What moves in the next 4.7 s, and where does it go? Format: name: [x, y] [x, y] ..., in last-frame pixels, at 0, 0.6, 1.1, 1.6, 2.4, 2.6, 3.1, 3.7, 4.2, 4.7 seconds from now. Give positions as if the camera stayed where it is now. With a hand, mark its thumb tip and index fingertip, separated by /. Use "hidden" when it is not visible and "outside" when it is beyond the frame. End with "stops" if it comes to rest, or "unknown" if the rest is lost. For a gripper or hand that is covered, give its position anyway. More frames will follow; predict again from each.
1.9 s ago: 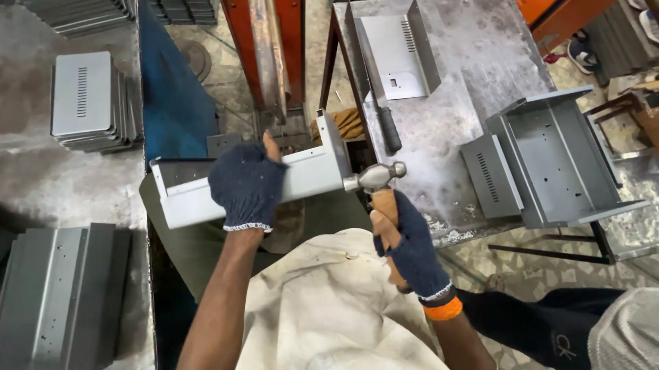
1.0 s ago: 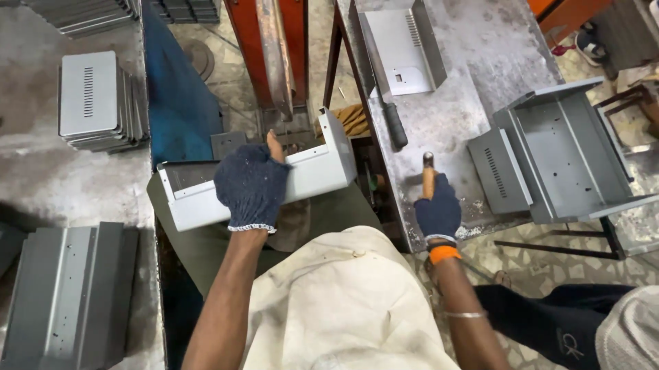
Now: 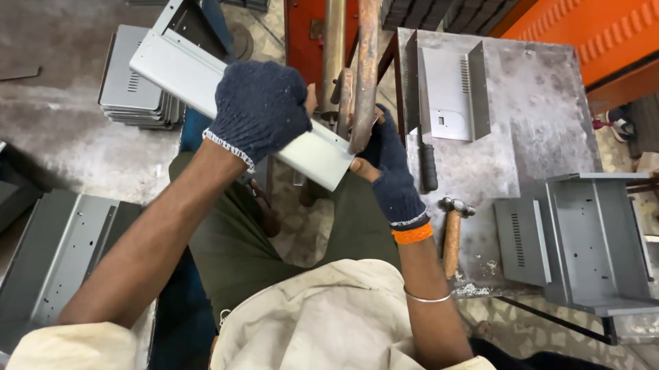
ball-peen hammer with wooden handle: [453, 230] [453, 230] [453, 230] [453, 230] [453, 230] [458, 227] [419, 267] [436, 249] [443, 241] [443, 241]
grey metal enclosure with end panels: [245, 111] [246, 120] [253, 114] [255, 107] [262, 167] [277, 209] [296, 233] [298, 242] [261, 163] [248, 120]
left hand: [308, 94]/[292, 102] [311, 101]/[296, 104] [312, 104]/[300, 99] [312, 99]/[303, 91] [313, 139]/[299, 148] [317, 161]/[302, 185] [320, 175]/[312, 198] [323, 185]/[313, 203] [314, 126]/[297, 140] [311, 103]/[297, 106]
right hand: [347, 165]/[368, 107] [349, 170]/[368, 114] [363, 153]/[374, 107] [368, 137]/[371, 102] [419, 177]/[446, 166] [437, 228]/[467, 225] [424, 265]/[412, 273] [435, 249]/[436, 245] [369, 185]/[391, 139] [347, 175]/[373, 114]

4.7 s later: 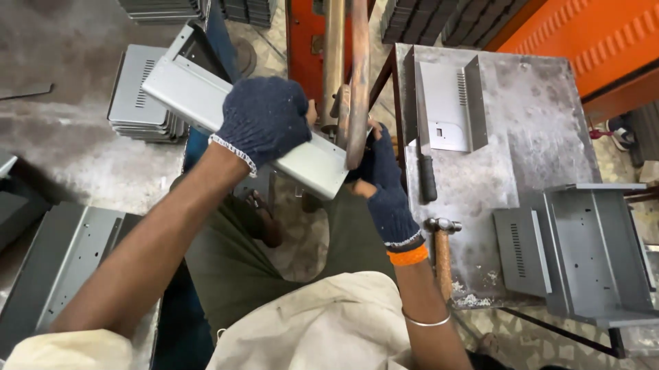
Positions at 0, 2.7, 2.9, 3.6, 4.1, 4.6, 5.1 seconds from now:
grey metal enclosure with end panels: [247, 127] [603, 256] [603, 256] hidden hidden hidden hidden
grey metal chassis with punched holes: [67, 267] [67, 267] [67, 267] [24, 295] [88, 190] [230, 115] [237, 114]
small grey vented end panel: [138, 87] [138, 87] [138, 87] [138, 87] [138, 87] [150, 79] [128, 59]
right hand: [344, 182]/[369, 123] [543, 265]/[523, 245] [563, 235]/[527, 223] unknown

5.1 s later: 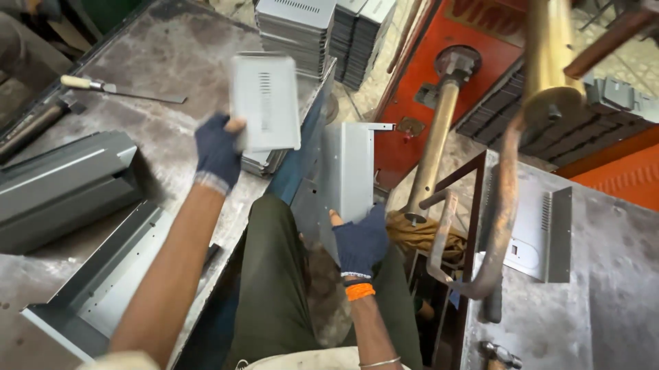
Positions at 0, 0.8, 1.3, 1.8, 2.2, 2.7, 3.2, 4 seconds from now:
grey metal chassis with punched holes: [350, 185] [445, 239] [549, 298] [512, 302] [512, 302] [516, 293] [537, 255] [530, 232]
small grey vented end panel: [265, 102] [310, 226] [347, 263] [354, 267] [387, 277] [401, 276] [428, 250] [428, 227]
left hand: [241, 120]/[237, 116] [275, 217]/[325, 205] [319, 233]/[366, 232] [339, 251]/[366, 263] [380, 262]/[389, 275] [403, 252]/[409, 260] [447, 336]/[414, 226] [439, 302]/[409, 202]

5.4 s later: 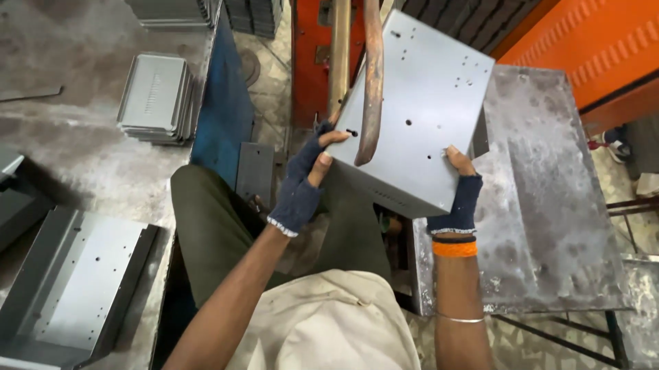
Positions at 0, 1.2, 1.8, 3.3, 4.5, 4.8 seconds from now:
grey metal chassis with punched holes: [412, 111] [411, 102] [411, 97] [351, 98] [427, 147] [426, 147]
small grey vented end panel: [386, 193] [384, 192] [400, 185] [323, 180] [338, 162] [337, 164]
left hand: [329, 154]/[346, 137] [324, 158]/[342, 141] [365, 179]/[354, 138] [287, 156]/[276, 124] [351, 169]/[338, 120] [350, 171]/[337, 124]
right hand: [454, 158]/[444, 152] [453, 151]/[443, 147] [458, 132]/[451, 129] [387, 141]/[390, 129] [388, 123]/[399, 133] [387, 121]/[399, 137]

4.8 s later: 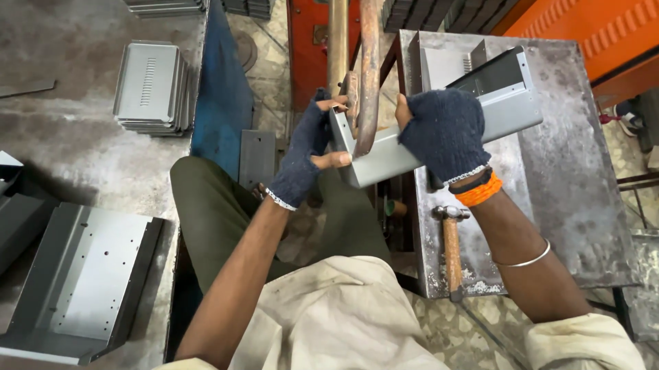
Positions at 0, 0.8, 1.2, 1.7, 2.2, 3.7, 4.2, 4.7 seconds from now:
ball-peen hammer with wooden handle: [451, 238] [451, 238] [451, 238] [460, 241] [467, 242] [470, 222] [476, 228] [476, 228]
grey metal chassis with punched holes: [441, 128] [433, 116] [433, 123] [394, 248] [377, 230] [372, 222] [273, 128] [267, 111]
small grey vented end panel: [343, 149] [340, 137] [344, 146] [398, 210] [422, 186] [430, 183] [367, 177] hidden
left hand: [357, 158]/[343, 105] [353, 132]/[343, 79] [324, 115]/[347, 104] [314, 196]/[331, 196] [344, 180]/[345, 189] [346, 182]/[349, 209] [330, 111]/[308, 123] [329, 85]/[313, 92]
right hand: [397, 100]/[411, 118] [397, 91]/[406, 97] [397, 103]/[410, 118] [452, 207]/[450, 208] [472, 223]/[472, 232] [465, 224]/[484, 216] [361, 186]/[384, 128] [362, 166]/[382, 111]

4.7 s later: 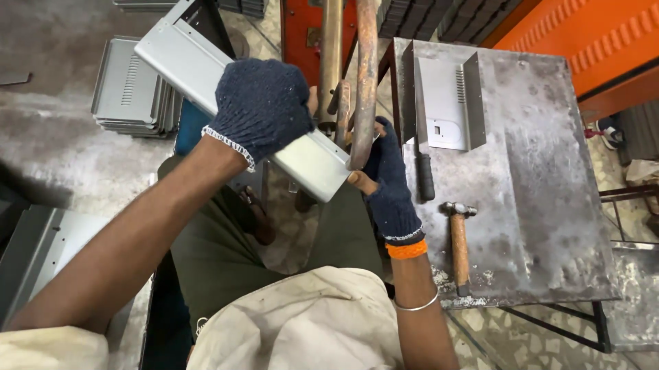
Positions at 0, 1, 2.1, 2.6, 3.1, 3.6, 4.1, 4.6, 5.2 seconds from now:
ball-peen hammer with wooden handle: [458, 234] [458, 234] [458, 234] [459, 228] [438, 273] [422, 269] [443, 233] [437, 228] [437, 228]
grey metal chassis with punched holes: [247, 118] [247, 125] [248, 130] [294, 282] [322, 294] [324, 274] [444, 338] [569, 267] [572, 261]
small grey vented end panel: hidden hidden hidden hidden hidden [413, 241] [493, 262] [542, 275] [510, 265]
left hand: [311, 93]/[295, 100] [308, 111]/[300, 103] [313, 109]/[300, 108] [314, 182]/[292, 206] [315, 180]/[305, 206] [317, 180]/[305, 199] [406, 237]/[373, 263] [507, 319]/[517, 298] [342, 194]/[344, 193]
right hand: [344, 175]/[364, 120] [355, 171]/[369, 122] [361, 154]/[368, 126] [449, 227]/[466, 224] [440, 267]/[433, 262] [413, 263]/[413, 258] [461, 230]/[465, 216] [578, 254]/[564, 271] [458, 219]/[496, 209]

